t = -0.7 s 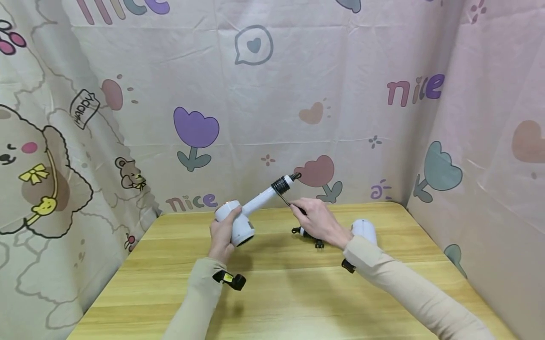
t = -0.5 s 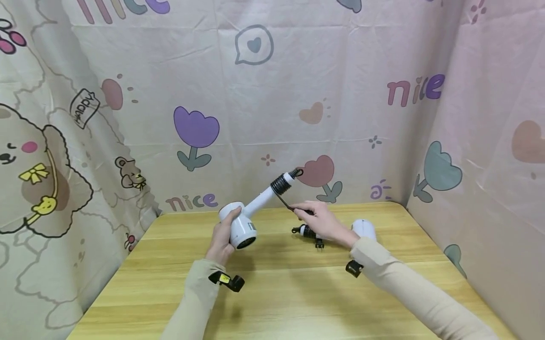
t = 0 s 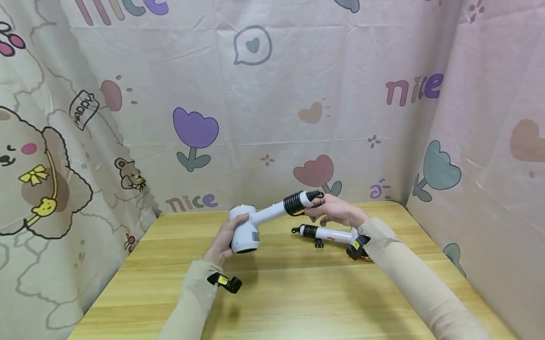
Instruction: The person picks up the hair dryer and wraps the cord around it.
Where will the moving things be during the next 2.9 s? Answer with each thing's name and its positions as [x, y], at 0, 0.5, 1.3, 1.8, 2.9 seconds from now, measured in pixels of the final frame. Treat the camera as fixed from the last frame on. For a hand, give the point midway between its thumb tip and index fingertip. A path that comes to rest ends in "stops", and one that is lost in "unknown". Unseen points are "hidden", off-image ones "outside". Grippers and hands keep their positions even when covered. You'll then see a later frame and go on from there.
white hair dryer with black cord: [261, 217] [262, 231] [258, 240] [253, 243] [250, 245]
left hand: [241, 217] [242, 224] [235, 229] [230, 230] [231, 225]
right hand: [301, 216] [291, 221] [285, 232] [277, 239] [265, 255]

